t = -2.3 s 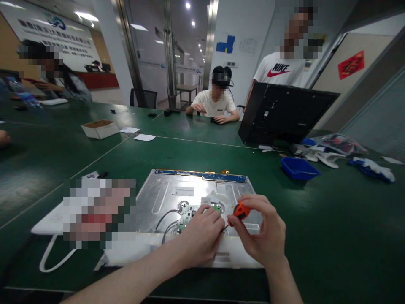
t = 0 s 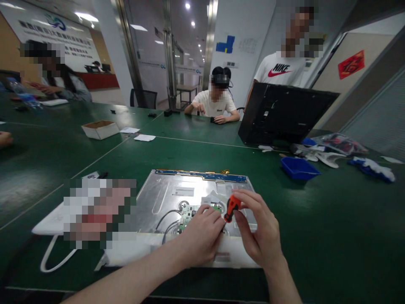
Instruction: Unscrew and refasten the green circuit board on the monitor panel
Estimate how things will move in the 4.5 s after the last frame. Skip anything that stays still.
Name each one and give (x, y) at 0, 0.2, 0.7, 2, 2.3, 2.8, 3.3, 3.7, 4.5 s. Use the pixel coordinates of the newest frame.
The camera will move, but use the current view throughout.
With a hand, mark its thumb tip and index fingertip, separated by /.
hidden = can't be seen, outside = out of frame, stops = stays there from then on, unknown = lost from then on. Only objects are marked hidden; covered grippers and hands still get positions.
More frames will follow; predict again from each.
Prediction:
orange and black screwdriver: (231, 209) (237, 212) (235, 208) (234, 212) (237, 215) (236, 214) (235, 214) (239, 214) (233, 210)
right hand: (238, 213)/(233, 197) (232, 216)/(238, 201) (235, 213)/(236, 197) (233, 218)/(233, 202) (230, 216)/(232, 203) (233, 216)/(232, 199) (234, 217)/(233, 201) (231, 217)/(243, 202) (236, 213)/(231, 198)

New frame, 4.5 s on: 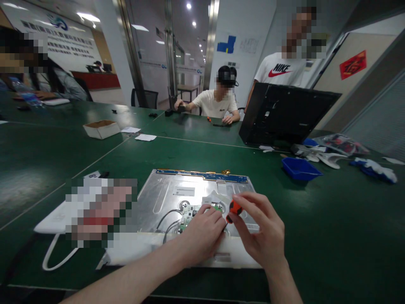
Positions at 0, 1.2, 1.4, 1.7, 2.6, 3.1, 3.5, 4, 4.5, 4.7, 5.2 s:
right hand: (237, 213)/(232, 198) (233, 216)/(243, 201) (235, 215)/(237, 201) (240, 214)/(235, 197) (235, 214)/(237, 198) (235, 215)/(236, 199) (236, 214)/(242, 197) (235, 214)/(237, 199) stops

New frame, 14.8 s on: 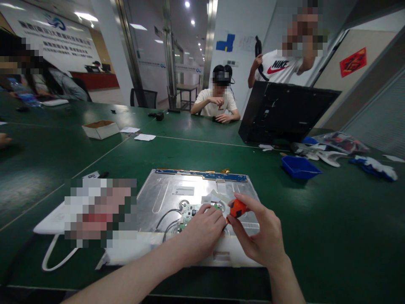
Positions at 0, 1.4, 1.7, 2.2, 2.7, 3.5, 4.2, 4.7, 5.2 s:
right hand: (234, 217)/(233, 196) (230, 215)/(230, 196) (234, 217)/(231, 194) (234, 218)/(232, 195) (230, 215)/(229, 193) (231, 215)/(230, 193) (234, 215)/(233, 192) (237, 215)/(241, 192) (238, 216)/(242, 193)

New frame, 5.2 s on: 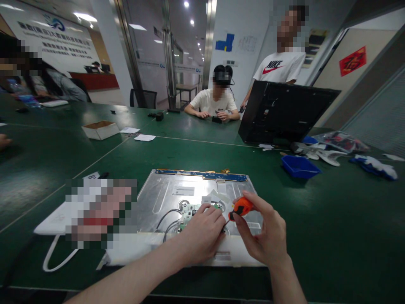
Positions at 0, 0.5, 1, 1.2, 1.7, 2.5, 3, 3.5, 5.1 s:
orange and black screwdriver: (239, 210) (257, 207) (248, 228) (251, 230) (273, 229) (312, 223) (338, 214) (346, 205) (363, 227)
silver monitor panel with green circuit board: (194, 215) (194, 215) (194, 216) (195, 216) (215, 218) (282, 224) (304, 219) (307, 215) (335, 209)
left hand: (224, 233)/(226, 228) (215, 228)/(212, 206) (147, 250)/(154, 218) (145, 255)/(154, 222) (170, 262)/(179, 225) (258, 281)/(250, 233) (295, 268)/(276, 224) (280, 265)/(263, 230) (303, 246)/(290, 217)
right hand: (239, 216)/(242, 193) (250, 213)/(259, 188) (245, 224)/(243, 222) (247, 228)/(247, 217) (265, 225)/(267, 226) (302, 219)/(303, 217) (329, 213)/(333, 217) (331, 201)/(334, 206) (354, 226)/(348, 226)

